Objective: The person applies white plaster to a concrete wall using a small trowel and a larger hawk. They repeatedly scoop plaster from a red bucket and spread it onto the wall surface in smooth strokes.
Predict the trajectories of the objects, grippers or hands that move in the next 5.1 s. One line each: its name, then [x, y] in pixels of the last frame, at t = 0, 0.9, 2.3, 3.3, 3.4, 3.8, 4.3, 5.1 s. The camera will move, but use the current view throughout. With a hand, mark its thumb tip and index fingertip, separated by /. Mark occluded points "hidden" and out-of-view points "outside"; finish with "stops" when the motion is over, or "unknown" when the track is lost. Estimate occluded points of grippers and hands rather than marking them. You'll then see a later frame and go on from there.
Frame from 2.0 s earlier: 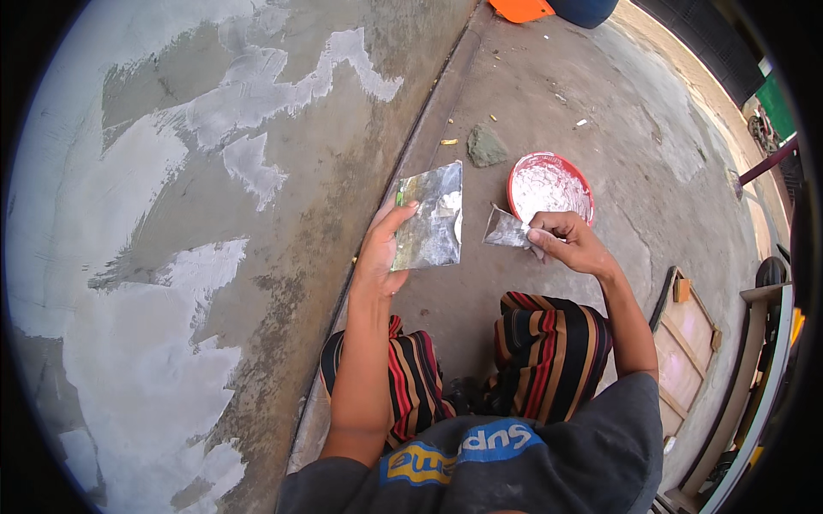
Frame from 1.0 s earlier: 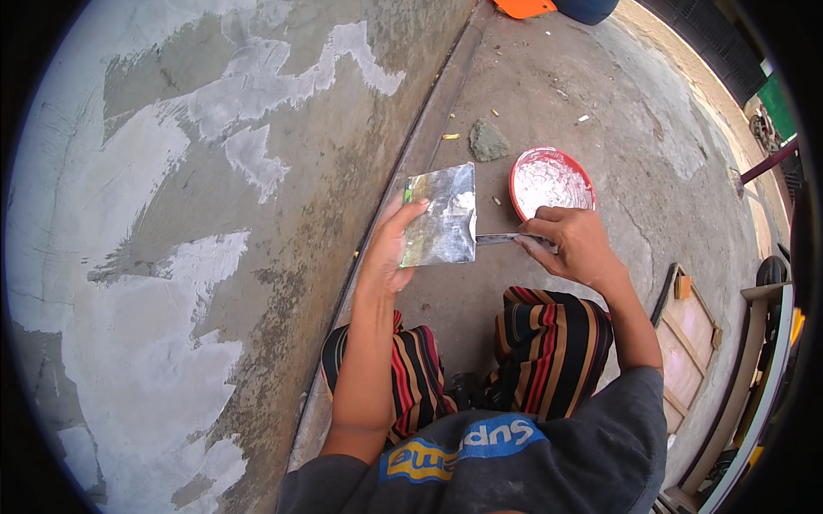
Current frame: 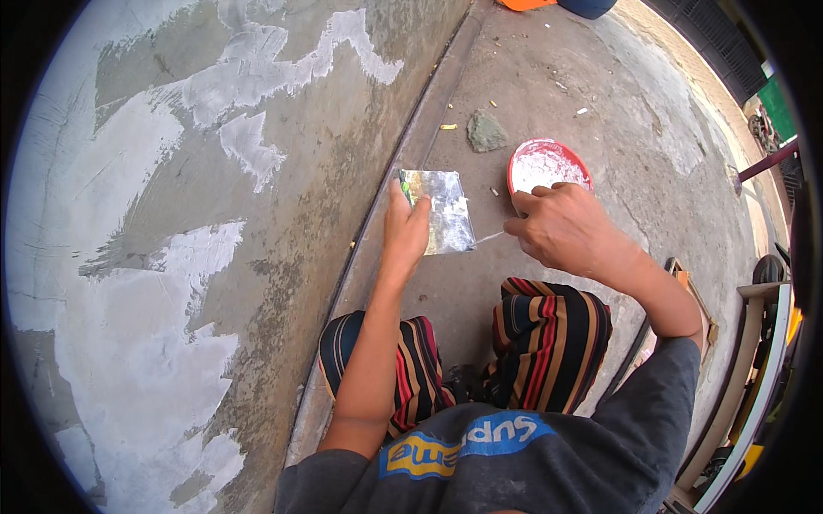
square metal plastering plate: [438, 212] [439, 211] [397, 200] [387, 253] [387, 252] [393, 254] [396, 253] [407, 244]
small putty knife: [504, 233] [510, 215] outside outside outside outside [375, 8] outside
left hand: [421, 196]/[411, 177] [421, 196]/[396, 178] [380, 202]/[368, 195] [371, 252]/[357, 250] [371, 253]/[357, 251] [376, 257]/[364, 252] [378, 252]/[369, 247] [389, 244]/[383, 239]
right hand: [532, 236]/[523, 225] [533, 232]/[526, 225] outside [418, 5]/outside [425, 4]/outside outside [402, 44]/[382, 3] [383, 25]/outside

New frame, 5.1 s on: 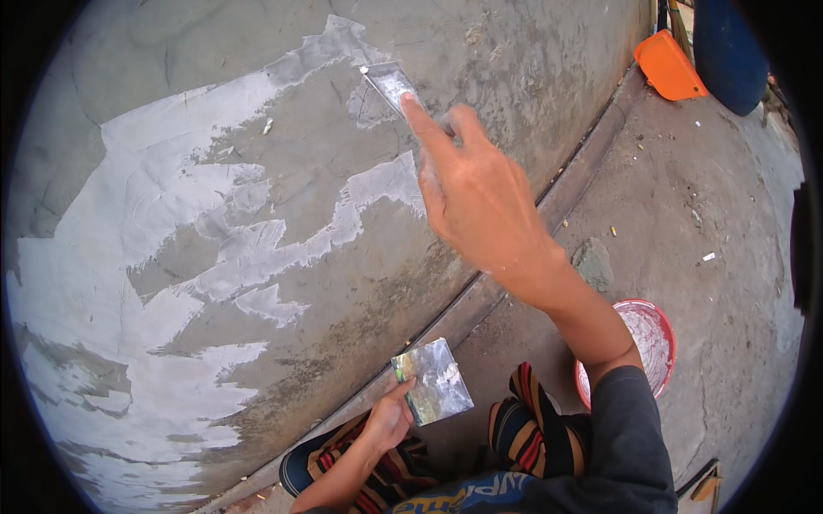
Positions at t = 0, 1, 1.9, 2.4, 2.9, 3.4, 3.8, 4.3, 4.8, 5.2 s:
square metal plastering plate: [432, 382] [429, 380] [428, 379] [428, 382] [427, 381] [429, 381] [430, 381] [411, 374] [393, 361] [392, 366]
small putty knife: [404, 100] [407, 125] [398, 108] [399, 115] [412, 122] [398, 152] [415, 144] [451, 269] [432, 344] [480, 342]
left hand: [412, 378]/[417, 366] [408, 377]/[414, 365] [406, 375]/[415, 366] [406, 377]/[412, 366] [406, 378]/[412, 365] [410, 375]/[417, 364] [410, 376]/[418, 367] [390, 366]/[397, 352] [374, 351]/[388, 351] [370, 352]/[389, 344]
right hand: [426, 185]/[404, 114] [435, 186]/[405, 136] [442, 165]/[403, 118] [445, 175]/[407, 128] [447, 182]/[415, 135] [413, 207]/[402, 156] [432, 205]/[418, 154] [473, 289]/[451, 255] [467, 352]/[430, 346] [484, 338]/[481, 350]

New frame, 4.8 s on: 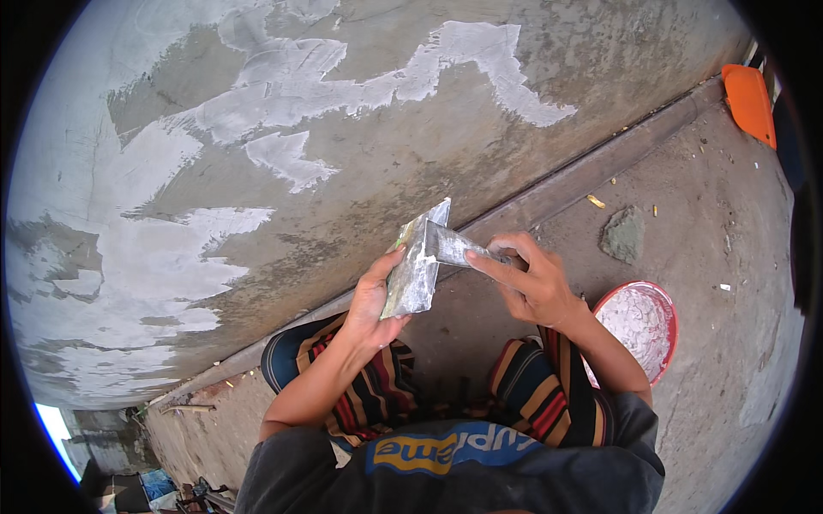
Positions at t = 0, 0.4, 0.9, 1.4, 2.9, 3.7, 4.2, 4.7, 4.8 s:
square metal plastering plate: [415, 261] [415, 266] [411, 268] [420, 273] [426, 278] [429, 285] stops
small putty knife: [469, 252] [528, 266] [488, 300] [510, 242] [544, 57] [560, 31] [574, 34] [562, 23] [556, 19]
left hand: [398, 244]/[412, 248] [395, 243]/[418, 239] [395, 246]/[413, 232] [401, 254]/[399, 240] [411, 263]/[421, 259] [416, 267]/[424, 262] [417, 273]/[425, 265] stops
right hand: [501, 274]/[471, 254] [536, 263]/[526, 275] [496, 291]/[505, 307] [529, 248]/[525, 238] [582, 93]/[552, 54] [605, 63]/[561, 30] [611, 65]/[570, 32] [613, 51]/[562, 19] [605, 46]/[555, 16]

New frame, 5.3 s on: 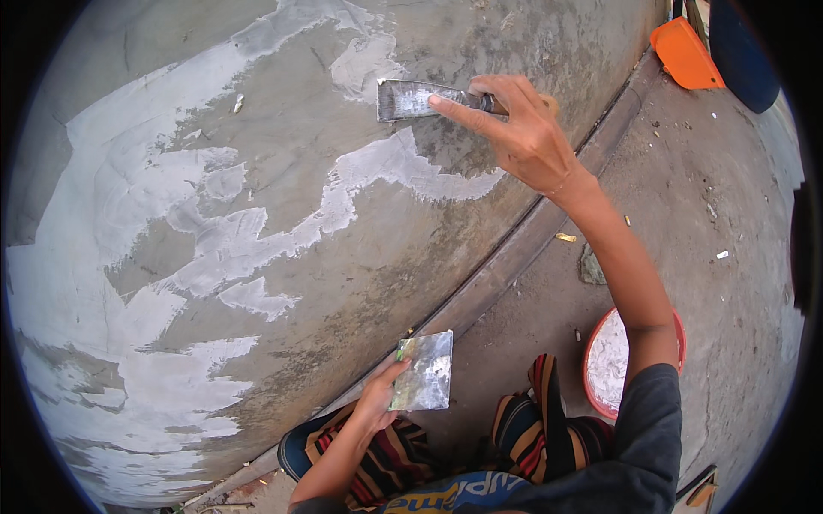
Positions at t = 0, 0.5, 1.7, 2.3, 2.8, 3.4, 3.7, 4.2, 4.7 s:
small putty knife: [440, 100] [441, 113] [422, 140] [433, 146] [435, 169] [416, 192] [416, 152] [401, 147] [429, 147]
right hand: [503, 113]/[444, 97] [478, 153]/[438, 120] [455, 202]/[429, 150] [447, 199]/[438, 149] [451, 213]/[441, 162] [438, 235]/[425, 182] [426, 215]/[423, 159] [443, 190]/[411, 149] [476, 179]/[433, 156]

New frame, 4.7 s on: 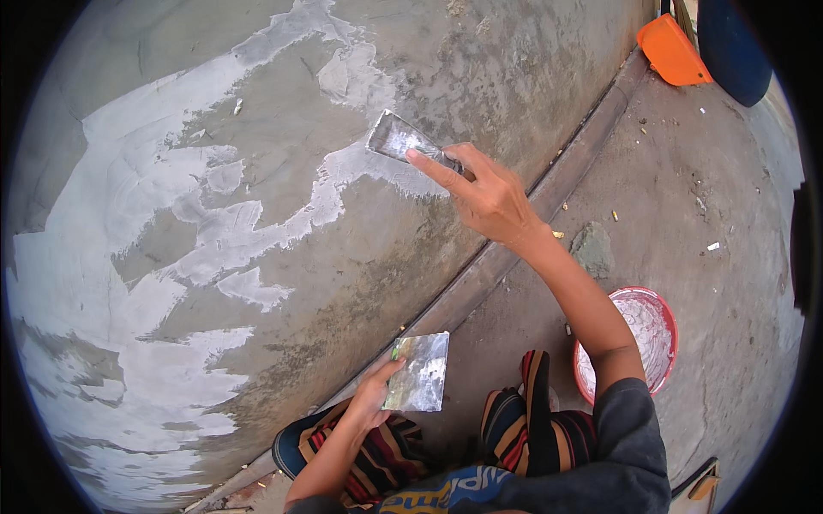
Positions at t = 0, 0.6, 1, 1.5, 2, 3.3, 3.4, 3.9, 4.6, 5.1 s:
square metal plastering plate: [417, 373] [417, 371] [418, 374] [415, 374] [411, 376] [409, 371] [410, 368] [407, 338] [417, 324] [434, 345]
small putty knife: [414, 146] [428, 118] [420, 123] [456, 126] [466, 122] [492, 135] [491, 155] [464, 268] [469, 327] [487, 324]
left hand: [401, 360]/[410, 349] [401, 359]/[411, 347] [401, 362]/[410, 350] [398, 361]/[407, 349] [395, 360]/[405, 348] [393, 356]/[403, 346] [394, 355]/[405, 344] [392, 328]/[406, 326] [401, 308]/[417, 314] [420, 319]/[439, 312]
right hand: [460, 176]/[417, 154] [481, 128]/[427, 122] [474, 132]/[421, 126] [500, 143]/[449, 135] [504, 147]/[459, 127] [491, 167]/[493, 130] [492, 185]/[490, 150] [477, 289]/[463, 256] [492, 339]/[476, 317] [496, 320]/[498, 340]

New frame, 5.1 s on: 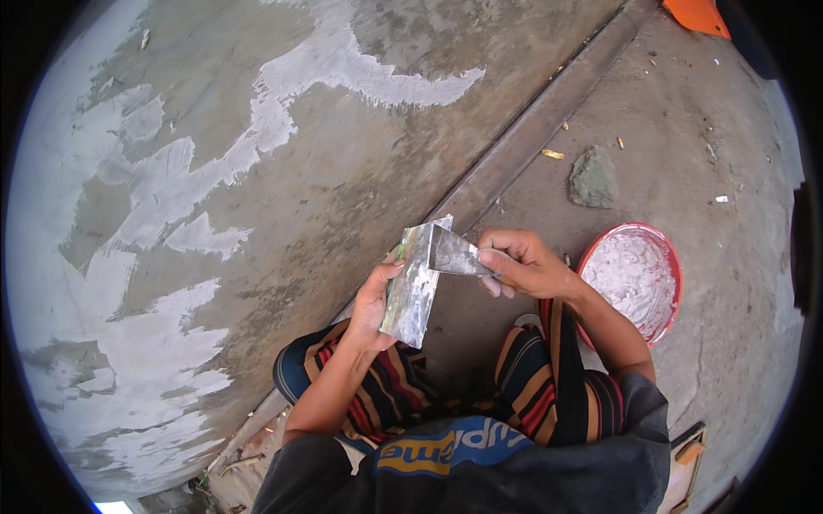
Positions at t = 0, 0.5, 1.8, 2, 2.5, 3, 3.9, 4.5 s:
square metal plastering plate: [414, 281] [402, 271] [410, 267] [411, 267] [412, 266] [418, 273] [387, 264] [442, 263]
small putty knife: [473, 258] [498, 229] [488, 233] [491, 234] [490, 233] [496, 248] [622, 284] [644, 332]
left hand: [396, 253]/[419, 243] [384, 253]/[405, 252] [392, 250]/[413, 250] [394, 250]/[414, 250] [395, 251]/[414, 251] [403, 258]/[422, 253] [373, 254]/[385, 257] [412, 268]/[421, 244]
right hand: [483, 254]/[486, 277] [508, 242]/[507, 244] [502, 243]/[503, 234] [505, 243]/[506, 234] [504, 243]/[506, 235] [510, 253]/[510, 247] [626, 310]/[628, 279] [657, 329]/[659, 320]

